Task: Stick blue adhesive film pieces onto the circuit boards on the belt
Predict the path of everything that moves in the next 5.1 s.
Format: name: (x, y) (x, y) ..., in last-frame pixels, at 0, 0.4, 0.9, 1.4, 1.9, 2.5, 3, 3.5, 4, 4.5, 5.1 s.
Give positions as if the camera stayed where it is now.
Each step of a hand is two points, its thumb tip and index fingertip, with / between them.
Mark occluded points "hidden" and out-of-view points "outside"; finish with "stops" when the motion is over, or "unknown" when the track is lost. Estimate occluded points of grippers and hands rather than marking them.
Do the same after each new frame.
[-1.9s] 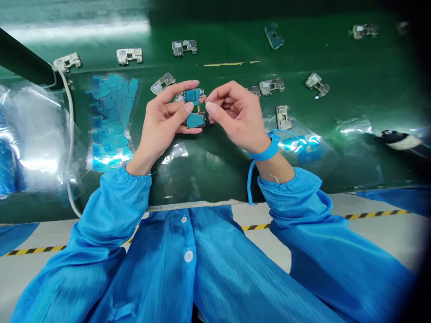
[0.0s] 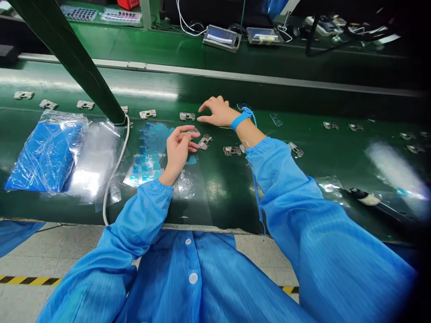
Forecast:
small circuit board: (187, 117) (194, 115) (203, 113) (207, 123) (213, 139) hidden hidden hidden (266, 134) (240, 138) (224, 138)
blue adhesive film piece: (192, 161) (192, 161) (192, 161) (192, 161) (192, 161) (215, 147) (243, 131) (230, 133) (219, 134) (218, 144) (222, 149)
clear plastic backing sheet: (191, 188) (191, 188) (191, 188) (191, 188) (191, 188) (191, 188) (178, 188) (94, 158) hidden hidden hidden
blue adhesive film piece: (269, 106) (295, 107) stops
left hand: (191, 133)/(193, 129) (177, 132)/(178, 126) (183, 133)/(183, 129) (211, 137)/(204, 120) (179, 126)/(179, 117) (186, 126)/(187, 127) (171, 177)/(166, 169) (63, 124)/(55, 122) (233, 141)/(216, 150) (224, 153)/(213, 155) (220, 148)/(216, 148)
right hand: (200, 120)/(201, 114) (162, 115)/(162, 110) (195, 122)/(196, 115) unknown

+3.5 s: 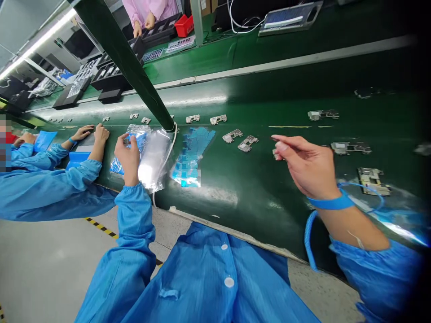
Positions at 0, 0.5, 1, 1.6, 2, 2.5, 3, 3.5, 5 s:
small circuit board: hidden (260, 138) (253, 143) (245, 143) (241, 142) (259, 143) (262, 148) (261, 153) (263, 154)
blue adhesive film piece: (273, 133) (260, 135) (260, 145) (264, 151) (269, 151) (261, 154) stops
left hand: (138, 134)/(134, 133) (275, 143)/(255, 153) (265, 156)/(252, 158) (261, 151)/(258, 151) (251, 140)/(255, 142) (258, 141)/(262, 143) (255, 141)/(267, 144) (256, 142)/(269, 145) (258, 141)/(271, 146)

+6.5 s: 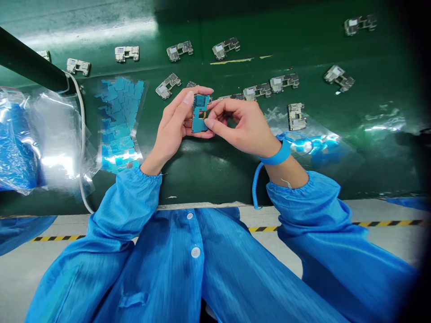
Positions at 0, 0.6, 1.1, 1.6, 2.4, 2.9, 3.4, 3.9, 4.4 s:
small circuit board: (201, 113) (201, 112) (202, 111) (203, 111) (207, 99) (203, 108) (195, 115) (179, 54) (179, 54)
small circuit board: (127, 54) (127, 54) (127, 54) (127, 54) (127, 54) (127, 54) (127, 54) (165, 47) (110, 68)
blue adhesive film piece: (200, 114) (201, 113) (201, 112) (202, 111) (204, 101) (201, 109) (195, 115) (153, 7) (153, 7)
left hand: (194, 93)/(210, 93) (198, 98)/(210, 89) (196, 95)/(210, 91) (203, 109)/(209, 89) (208, 114)/(203, 76) (207, 108)/(206, 84) (201, 99)/(200, 81) (142, 78)/(137, 65) (108, 63)/(101, 28)
right hand: (200, 127)/(210, 126) (201, 125)/(211, 127) (202, 123)/(211, 126) (202, 125)/(212, 127) (220, 100)/(220, 111) (199, 123)/(213, 128) (197, 125)/(210, 127) (167, 57)/(172, 46) (117, 65)/(127, 72)

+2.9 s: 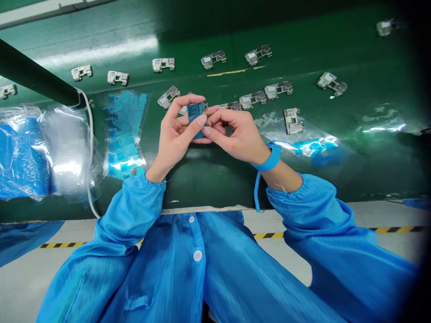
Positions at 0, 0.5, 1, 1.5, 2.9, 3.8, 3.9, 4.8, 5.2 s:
small circuit board: (198, 120) (192, 125) (177, 77) stops
small circuit board: (164, 65) (164, 65) (168, 65) (124, 86) (186, 124) (190, 127) (192, 132) (181, 222) (178, 232)
blue adhesive film piece: (197, 120) (193, 125) (233, 45) stops
clear sheet of blue film pieces: (125, 135) (125, 135) (125, 135) (125, 135) (185, 171) (185, 160) (185, 161) (182, 153) (185, 151)
blue adhesive film piece: hidden hidden hidden hidden (181, 200) (193, 195) (193, 192) (200, 193) (204, 192)
left hand: (204, 118)/(203, 97) (199, 110)/(198, 94) (146, 93)/(142, 82) (117, 83)/(111, 54) (194, 123)/(199, 115) (197, 124)/(203, 111) (199, 128)/(207, 116) (184, 219)/(195, 222) (183, 226)/(189, 230)
right hand: (198, 132)/(211, 135) (195, 133)/(208, 135) (168, 72)/(173, 63) (124, 84)/(133, 88) (198, 211)/(196, 217) (194, 193)/(199, 191) (196, 194)/(195, 190) (204, 194)/(208, 198) (205, 193)/(208, 198)

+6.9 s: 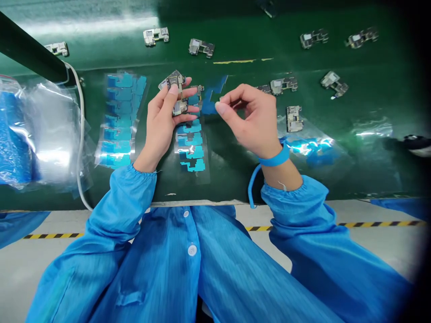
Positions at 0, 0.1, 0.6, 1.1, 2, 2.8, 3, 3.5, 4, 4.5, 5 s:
small circuit board: (177, 94) (187, 97) (198, 111) (198, 116) (194, 122) (194, 122) (193, 122) (196, 119) (197, 119) (198, 117) (198, 113)
blue adhesive film piece: (213, 96) (215, 92) (200, 112) (195, 119) (191, 124) (192, 123) (192, 123) (194, 119) (196, 120) stops
left hand: (179, 87)/(194, 74) (184, 88)/(198, 75) (202, 103)/(206, 88) (193, 97)/(207, 93) (199, 99)/(209, 97) (198, 99)/(209, 97) (196, 97)/(209, 97) (195, 95)/(209, 96) (196, 95)/(208, 96) (199, 99)/(209, 97) unknown
right hand: (214, 103)/(215, 111) (214, 101)/(217, 111) (202, 119)/(208, 125) (202, 121)/(211, 127) (202, 126)/(212, 129) (202, 125)/(213, 127) (199, 124)/(212, 127) stops

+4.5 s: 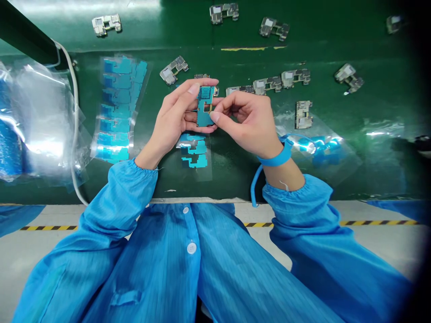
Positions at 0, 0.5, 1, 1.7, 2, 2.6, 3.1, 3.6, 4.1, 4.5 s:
small circuit board: (206, 106) (207, 100) (208, 95) (210, 101) (204, 105) outside stops
small circuit board: (224, 13) (224, 13) (224, 13) (224, 13) (224, 13) (254, 4) (204, 19) (188, 93) (201, 105) (196, 98)
blue adhesive film piece: (205, 106) (207, 106) (208, 95) (210, 101) (203, 105) outside stops
blue adhesive film piece: (196, 161) (196, 161) (196, 161) (196, 161) (196, 161) (196, 161) (196, 161) (196, 161) (190, 167) (225, 86)
right hand: (204, 119)/(215, 121) (203, 120)/(216, 121) (227, 95)/(221, 108) (202, 119)/(211, 123) (199, 122)/(208, 125) (239, 23)/(243, 10) outside (196, 165)/(191, 148) (204, 166)/(195, 170) (212, 104)/(223, 101)

